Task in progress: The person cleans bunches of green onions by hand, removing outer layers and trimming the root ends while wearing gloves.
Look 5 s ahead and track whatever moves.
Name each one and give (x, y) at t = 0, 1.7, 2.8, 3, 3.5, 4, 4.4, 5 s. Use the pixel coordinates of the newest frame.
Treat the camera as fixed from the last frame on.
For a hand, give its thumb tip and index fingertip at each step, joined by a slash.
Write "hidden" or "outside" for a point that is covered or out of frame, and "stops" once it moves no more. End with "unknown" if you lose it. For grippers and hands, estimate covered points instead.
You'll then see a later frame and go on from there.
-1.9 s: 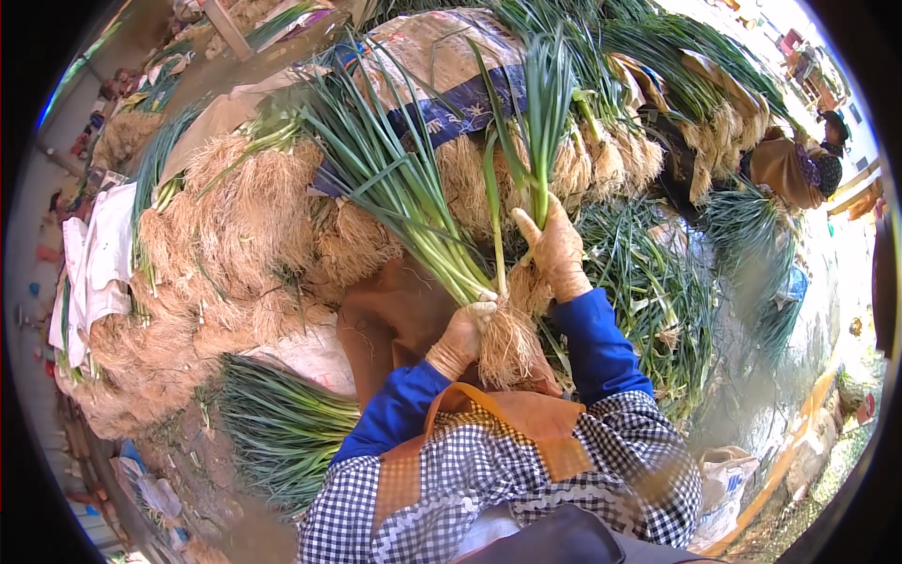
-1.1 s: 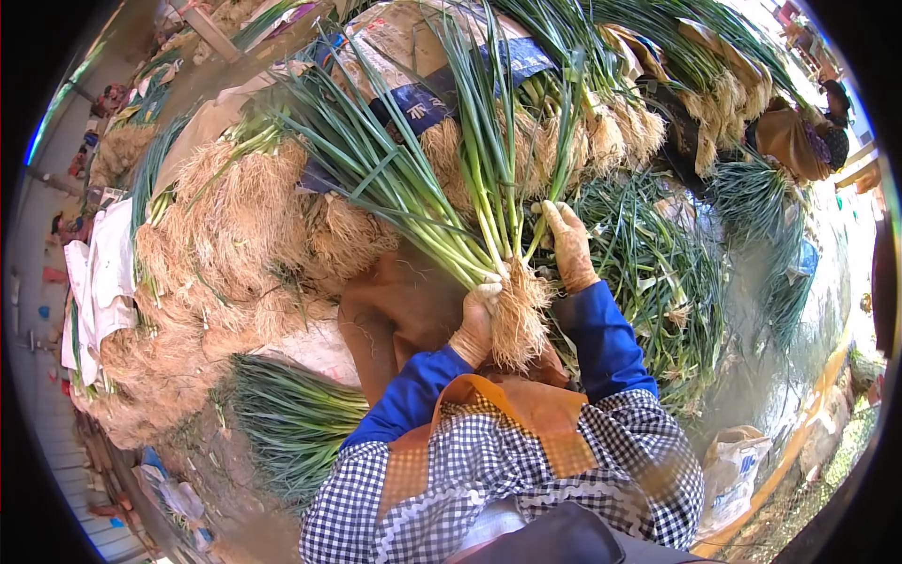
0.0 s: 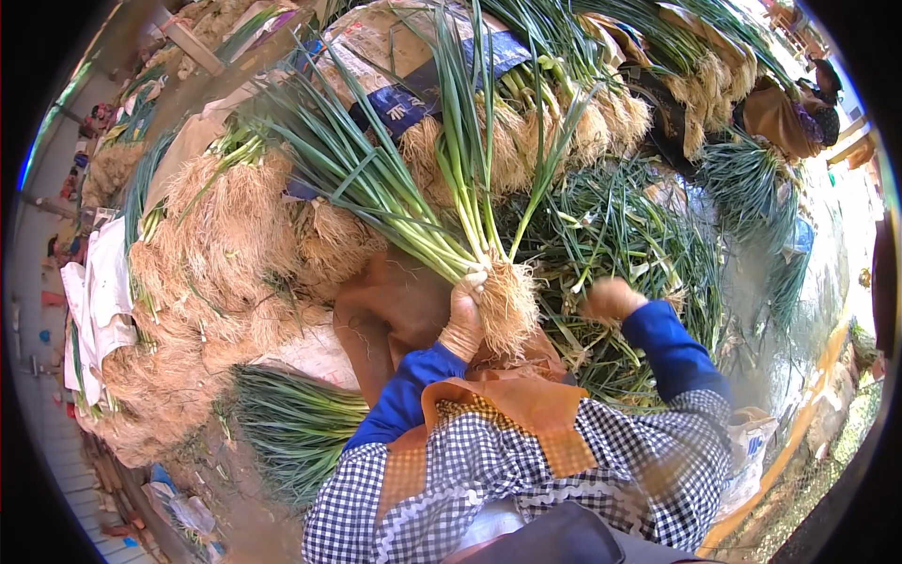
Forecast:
large bunch of green onions: (451, 228) (439, 218) (457, 208) (454, 215) (444, 219) (436, 232) (425, 243) (416, 259)
left hand: (482, 276)/(486, 264) (466, 274)/(485, 257) (501, 265)/(508, 253) (499, 263)/(505, 254) (473, 277)/(491, 258) (466, 294)/(464, 282) (455, 308)/(476, 285) (439, 327)/(444, 311)
right hand: (576, 307)/(580, 302) (529, 230)/(523, 232) (511, 170)/(522, 185) (507, 198)/(521, 211) (549, 241)/(546, 237) (489, 252)/(486, 231) (507, 230)/(503, 218) (678, 109)/(646, 79)

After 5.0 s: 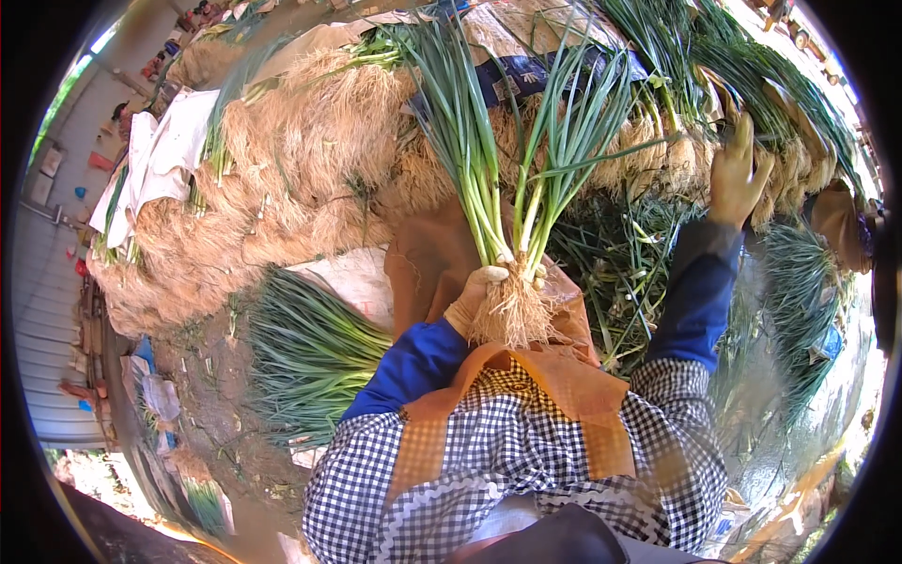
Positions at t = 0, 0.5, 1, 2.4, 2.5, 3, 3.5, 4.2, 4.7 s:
large bunch of green onions: (505, 204) (501, 174) (402, 165) (240, 414) (231, 416) (339, 394) (350, 389) (336, 389) hidden
left hand: (504, 274)/(513, 260) (493, 240)/(551, 221) (352, 212)/(452, 169) (259, 447)/(256, 414) (262, 447)/(257, 419) (386, 412)/(390, 395) (368, 411)/(372, 421) (381, 372)/(349, 398) (375, 388)/(356, 409)
right hand: (754, 151)/(734, 119) (581, 300)/(563, 313) (480, 251)/(464, 219) (211, 327)/(195, 339) (224, 335)/(196, 335) (336, 243)/(341, 251) (360, 244)/(363, 248) (415, 388)/(415, 386) (648, 271)/(649, 271)

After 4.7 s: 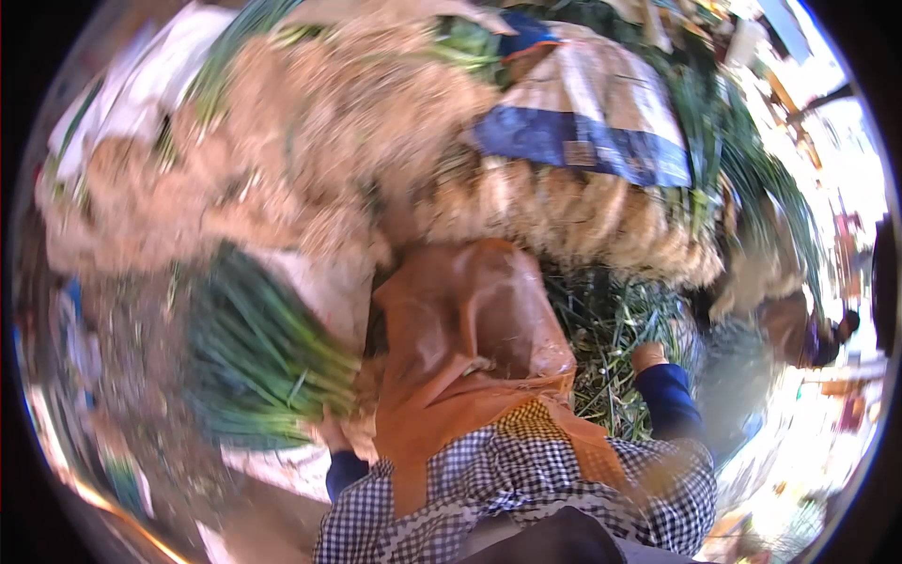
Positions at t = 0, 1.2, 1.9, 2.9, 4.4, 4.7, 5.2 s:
small bunch of green onions: hidden (621, 263) (625, 263) (579, 227) (582, 280) (567, 272) (580, 276)
left hand: (324, 401)/(299, 418) (590, 332)/(591, 325) (593, 327)/(595, 332) (602, 320)/(604, 323) (572, 352)/(569, 343) (568, 335)/(565, 329) (575, 338)/(574, 334)
right hand: (619, 353)/(619, 352) (610, 291)/(609, 307) (613, 287)/(595, 292) (639, 296)/(636, 301) (596, 318)/(600, 328) (596, 368)/(601, 385) (617, 284)/(598, 287)

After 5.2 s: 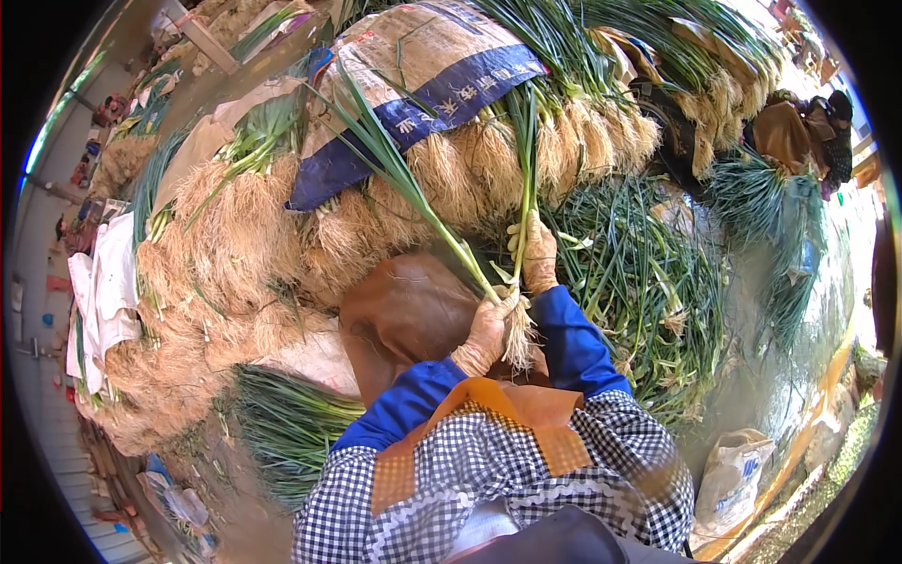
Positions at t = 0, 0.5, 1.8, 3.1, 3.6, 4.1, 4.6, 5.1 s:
left hand: (515, 294)/(514, 290) (510, 293)/(503, 287) (501, 295)/(512, 297) (538, 294)/(532, 292) (548, 310)/(547, 301) (525, 292)/(526, 288) (522, 304)/(519, 286) (509, 297)/(506, 277)
right hand: (530, 214)/(515, 229) (570, 307)/(588, 286) (477, 260)/(472, 268) (544, 305)/(551, 296) (568, 274)/(567, 281) (595, 276)/(612, 285) (532, 315)/(550, 324) (506, 283)/(515, 282)

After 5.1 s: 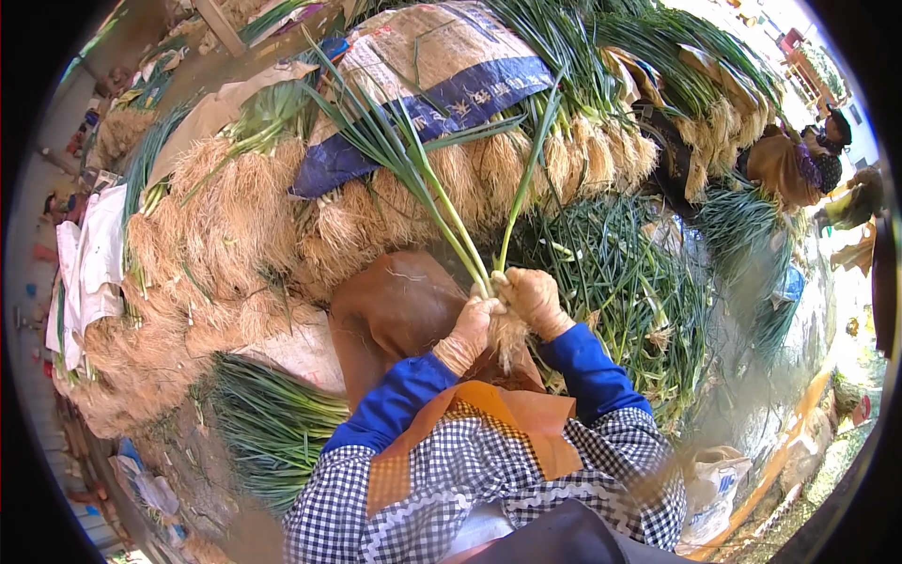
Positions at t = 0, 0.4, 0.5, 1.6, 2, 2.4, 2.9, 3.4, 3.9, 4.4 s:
small bunch of green onions: (472, 226) (373, 190) (367, 174) (479, 238) (488, 233) (486, 233) (479, 238) (491, 234) (492, 237) (483, 240)
left hand: (500, 302)/(498, 282) (413, 246)/(427, 238) (434, 241)/(441, 232) (516, 303)/(513, 296) (514, 305)/(511, 293) (523, 307)/(514, 299) (511, 306)/(505, 294) (520, 305)/(518, 289) (519, 304)/(525, 293) (521, 303)/(517, 291)
right hand: (499, 288)/(508, 288) (560, 151)/(567, 150) (557, 141)/(560, 140) (612, 306)/(609, 319) (521, 297)/(538, 299) (527, 241)/(553, 245) (575, 344)/(582, 350) (545, 249)/(543, 258) (576, 235)/(559, 247) (548, 250)/(550, 246)

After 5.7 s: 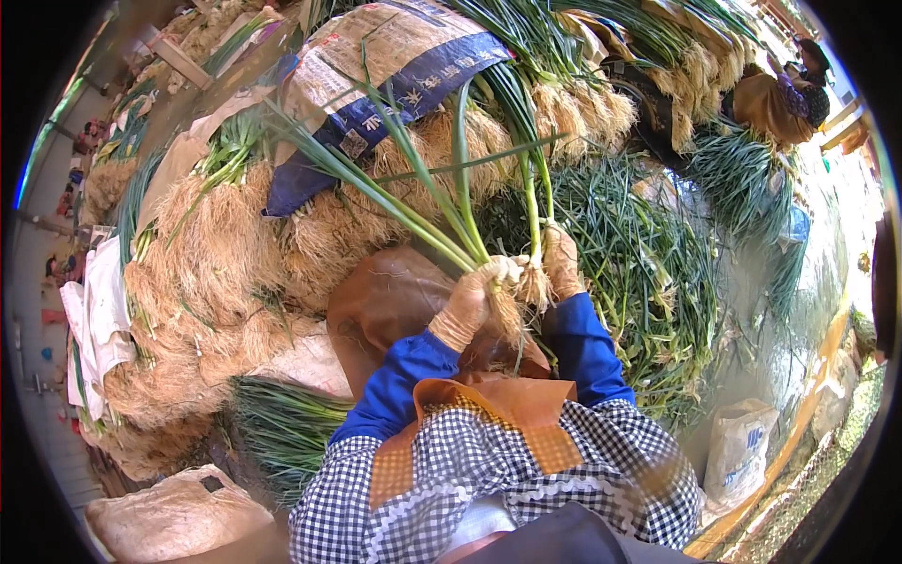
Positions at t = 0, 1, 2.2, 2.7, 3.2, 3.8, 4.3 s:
small bunch of green onions: (472, 211) (463, 239) (460, 232) (441, 236) (454, 233) (457, 238) (472, 236)
left hand: (498, 260)/(501, 270) (503, 302)/(497, 292) (510, 291)/(499, 279) (494, 278)/(490, 268) (510, 309)/(512, 278) (512, 299)/(508, 286) (508, 313)/(516, 291)
right hand: (548, 225)/(537, 225) (515, 223)/(495, 241) (517, 283)/(517, 284) (593, 294)/(594, 283) (488, 263)/(485, 251) (538, 306)/(537, 302) (515, 267)/(512, 250)

